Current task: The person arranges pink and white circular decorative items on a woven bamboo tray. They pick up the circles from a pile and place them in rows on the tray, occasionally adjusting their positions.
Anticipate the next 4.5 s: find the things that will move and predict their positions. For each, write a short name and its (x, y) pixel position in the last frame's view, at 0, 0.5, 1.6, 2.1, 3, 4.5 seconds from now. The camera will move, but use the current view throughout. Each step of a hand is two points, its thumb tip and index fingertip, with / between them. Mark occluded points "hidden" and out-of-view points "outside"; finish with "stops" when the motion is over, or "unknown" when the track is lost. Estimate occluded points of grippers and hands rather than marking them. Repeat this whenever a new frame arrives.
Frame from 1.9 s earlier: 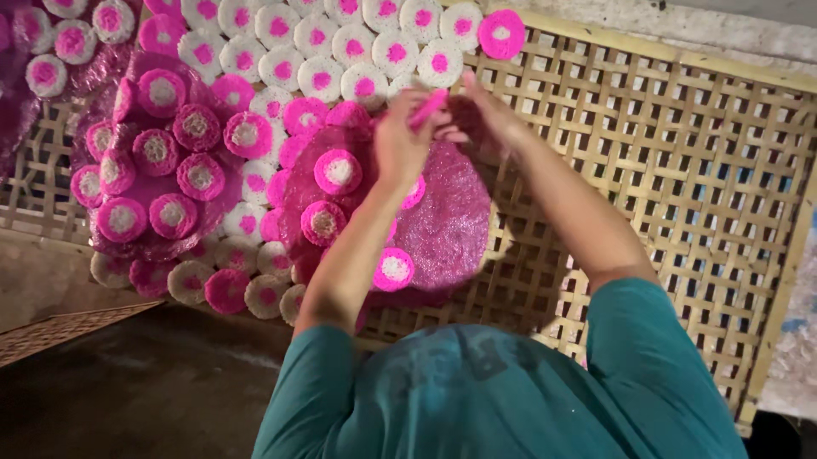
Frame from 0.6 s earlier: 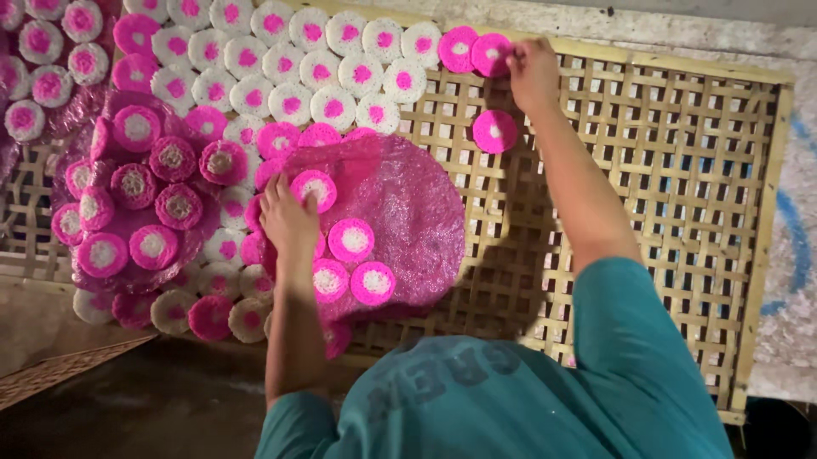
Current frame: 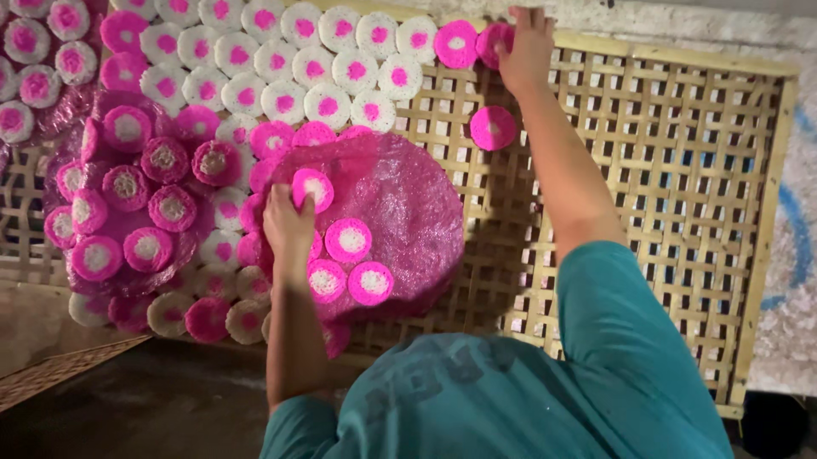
pink disc with white center: (493, 128) (502, 99) (529, 39) stops
pink disc with white center: (311, 190) (346, 175) (564, 38) stops
pink disc with white center: (349, 240) (349, 240) (359, 226) (367, 207) (585, 48) (613, 44)
pink disc with white center: (305, 231) (305, 231) (305, 231) (305, 231) (302, 213) (655, 47)
pink disc with white center: (370, 283) (370, 283) (370, 283) (370, 283) (370, 283) (508, 166)
left hand: (309, 195)/(290, 194) (344, 176)/(331, 176) (353, 225)/(340, 201) (371, 207)/(364, 207) (293, 213)/(286, 221) (400, 229)/(385, 205)
right hand: (500, 46)/(513, 14) (507, 98)/(507, 80) (574, 37)/(576, 26) (486, 100)/(481, 114) (594, 26)/(602, 12) (482, 169)/(472, 159)

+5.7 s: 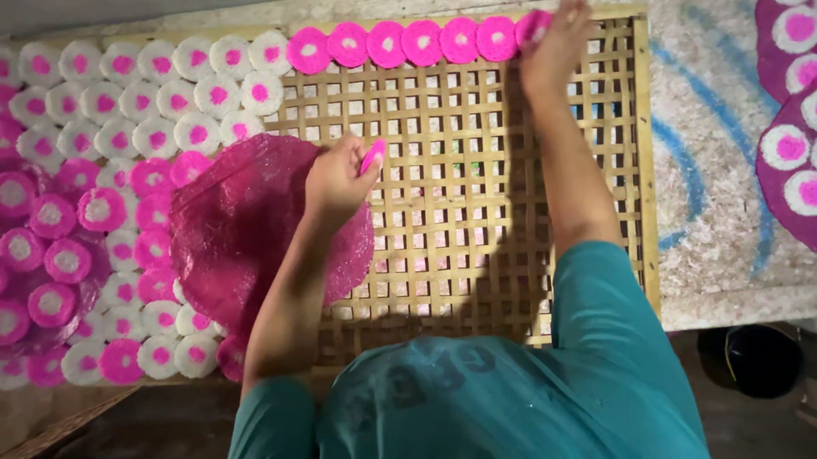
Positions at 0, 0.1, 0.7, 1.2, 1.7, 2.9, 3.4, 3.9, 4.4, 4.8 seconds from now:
round magenta plastic sheet: (266, 232) (266, 232) (269, 236) (360, 187) (727, 118) hidden hidden (660, 173) stops
round magenta plastic sheet: (45, 258) (45, 258) (45, 258) (45, 258) (45, 258) (70, 273) (28, 237) (201, 222) (313, 216) (313, 216)
pink disc with white center: (534, 32) (470, 13) stops
pink disc with white center: (373, 157) (391, 134) (588, 23) (514, 7) stops
pink disc with white center: (101, 209) (101, 209) (101, 209) (101, 209) (101, 209) (99, 235) (127, 215) (418, 102) (535, 38) (569, 8)
left hand: (375, 161)/(359, 165) (398, 138)/(384, 135) (374, 249)/(335, 208) (446, 242)/(429, 196) (339, 249)/(313, 221) (146, 240)/(132, 232) (65, 238)/(67, 228) (280, 225)/(278, 200) (348, 220)/(343, 200) (315, 221)/(306, 207)
right hand: (531, 40)/(553, 12) (472, 74)/(460, 91) (601, 26)/(602, 14) (434, 170)/(427, 161) (758, 134)/(774, 127) (180, 218)/(159, 210) (184, 180)/(177, 172) (458, 89)/(460, 77) (557, 35)/(557, 27) (580, 27)/(575, 16)

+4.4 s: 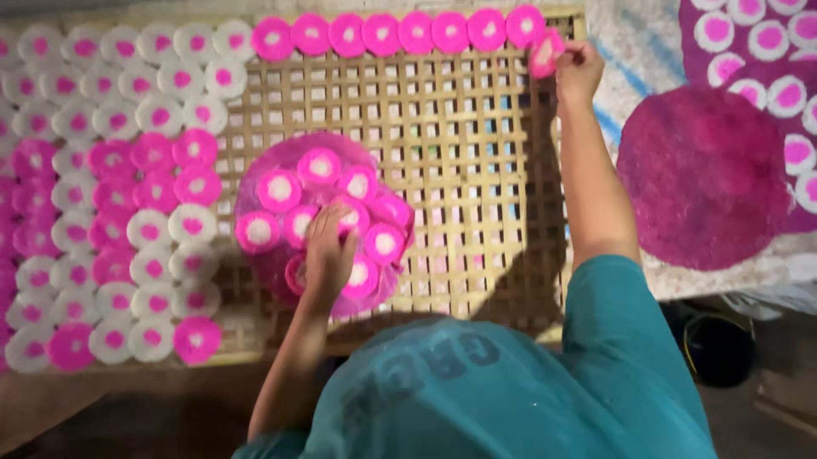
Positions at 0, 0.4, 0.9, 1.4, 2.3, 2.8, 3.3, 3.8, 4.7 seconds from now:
round magenta plastic sheet: (324, 223) (324, 223) (307, 232) (252, 279) (199, 269) stops
pink disc with white center: (546, 54) (585, 24) (565, 27) (414, 50) stops
pink disc with white center: (319, 168) (319, 168) (319, 168) (255, 208) (215, 101) (154, 95) stops
pink disc with white center: (278, 189) (278, 189) (278, 189) (278, 189) (268, 224) (216, 190) (284, 76) (166, 90) (166, 90)
pink disc with white center: (303, 227) (303, 227) (303, 227) (303, 227) (303, 227) (303, 227) (276, 268) (252, 216) (157, 96)
pink disc with white center: (258, 231) (258, 231) (258, 231) (258, 231) (258, 231) (258, 231) (258, 231) (258, 231) (256, 199)
left hand: (354, 232)/(350, 211) (320, 232)/(311, 218) (229, 245)/(207, 233) (188, 270)/(172, 261) (242, 233)/(230, 227) (222, 199)/(216, 197) (263, 276)/(249, 248) (279, 218)/(269, 212) (262, 204)/(245, 201)
right hand: (560, 52)/(561, 45) (583, 46)/(580, 34) (574, 35)/(580, 18) (300, 215)/(284, 191) (265, 62)/(278, 67) (247, 99)/(253, 97) (297, 70)/(297, 47) (269, 196)/(271, 217) (271, 178)/(267, 212)

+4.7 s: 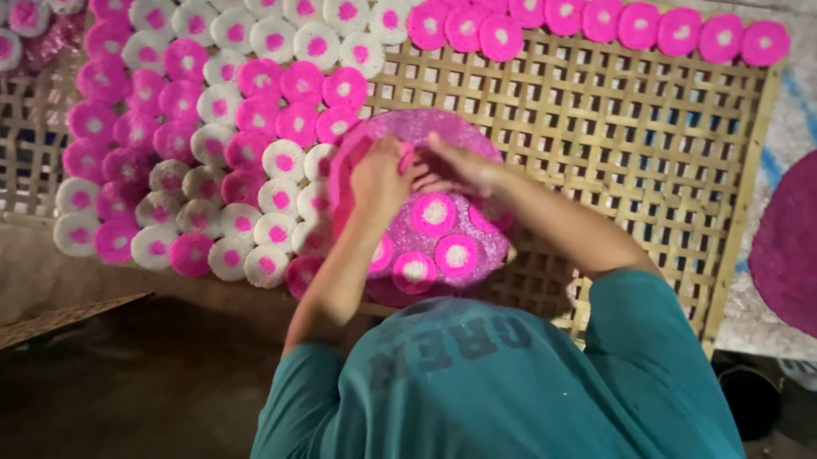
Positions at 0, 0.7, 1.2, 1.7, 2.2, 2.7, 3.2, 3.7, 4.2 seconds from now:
pink disc with white center: (406, 158) (535, 43) (515, 45) stops
pink disc with white center: hidden (474, 168) (550, 86) (541, 57) stops
pink disc with white center: (433, 214) (433, 214) (426, 214) (420, 213) (558, 77) (565, 66) stops
pink disc with white center: (489, 214) (489, 214) (489, 214) (489, 214) (453, 199) (463, 177) (599, 57) (610, 58) (604, 72)
pink disc with white center: (456, 256) (456, 256) (456, 256) (456, 256) (456, 256) (456, 256) (409, 246) (460, 166) (580, 132)
pink disc with white center: (379, 252) (379, 252) (379, 252) (379, 252) (379, 252) (379, 252) (379, 252) (379, 252) (334, 233)
left hand: (411, 164)/(397, 157) (465, 174)/(457, 162) (467, 197)/(462, 169) (421, 212)/(418, 200) (449, 204)/(443, 174) (469, 188)/(456, 182) (410, 244)/(401, 221) (463, 186)/(450, 174) (339, 230)/(329, 209)
right hand: (432, 142)/(413, 173) (532, 51)/(555, 35) (555, 84)/(553, 68) (516, 94)/(514, 96) (558, 79)/(561, 62) (508, 127)/(499, 134) (606, 57)/(615, 38) (491, 144)/(473, 159) (615, 79)/(627, 73)

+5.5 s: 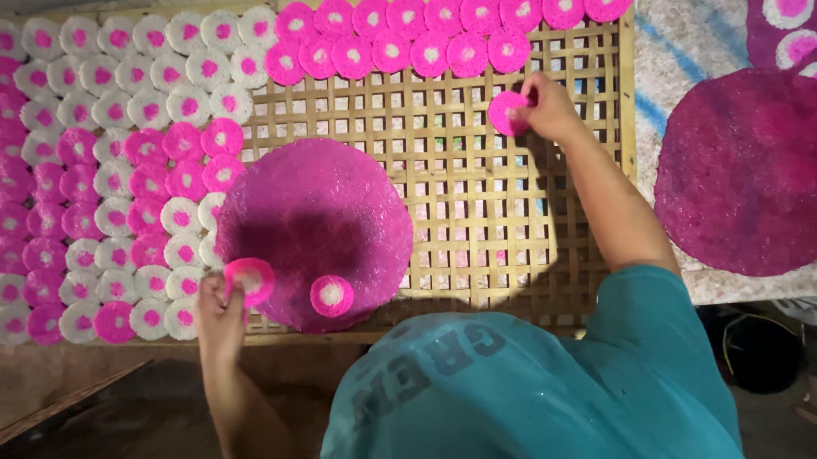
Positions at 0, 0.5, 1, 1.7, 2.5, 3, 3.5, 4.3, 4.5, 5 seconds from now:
round magenta plastic sheet: (315, 233) (315, 233) (315, 233) (322, 221) (532, 108) (606, 82) (577, 134) (583, 135) (602, 144) (762, 116)
pink disc with white center: (509, 113) (536, 40) (536, 22) stops
pink disc with white center: (249, 280) (350, 210) (483, 90) (573, 12) stops
pink disc with white center: (332, 296) (332, 296) (332, 296) (332, 296) (506, 132) (565, 94) (549, 110) (605, 6) stops
left hand: (237, 284)/(232, 283) (337, 210)/(337, 218) (455, 135)/(440, 111) (257, 244)/(219, 238) (243, 258)/(221, 246) (452, 178)/(454, 156) (497, 191)/(503, 161) (502, 188)/(506, 155) (493, 189)/(496, 159) (448, 225)/(447, 199)
right hand: (514, 114)/(524, 97) (540, 36)/(547, 25) (493, 89)/(487, 82) (476, 78)/(474, 73) (642, 109)/(643, 103) (570, 91)/(584, 62) (562, 97)/(560, 91) (598, 101)/(615, 78) (671, 120)/(677, 122) (798, 165)/outside

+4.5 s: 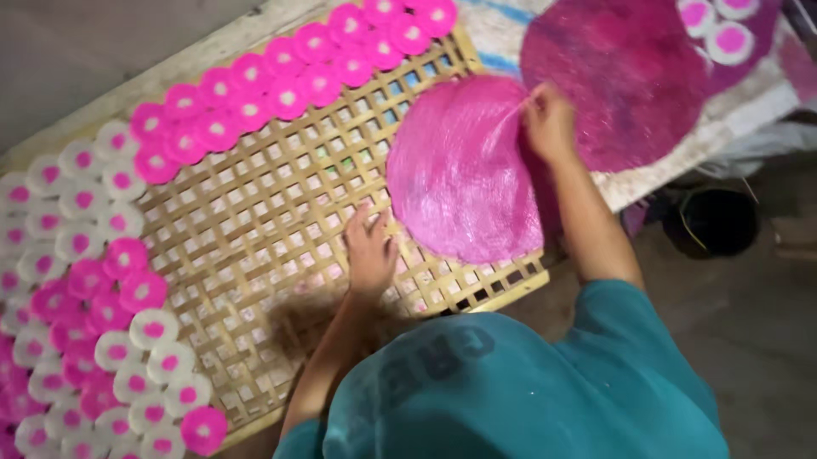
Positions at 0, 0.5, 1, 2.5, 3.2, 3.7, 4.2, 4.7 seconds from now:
round magenta plastic sheet: (470, 168) (601, 84) (538, 110) hidden hidden hidden hidden hidden
left hand: (395, 239)/(386, 211) (365, 293)/(353, 270) (281, 394)/(259, 381) outside outside outside outside outside
right hand: (532, 106)/(538, 107) (656, 104)/(697, 102) (289, 351)/(272, 333) outside outside outside outside outside

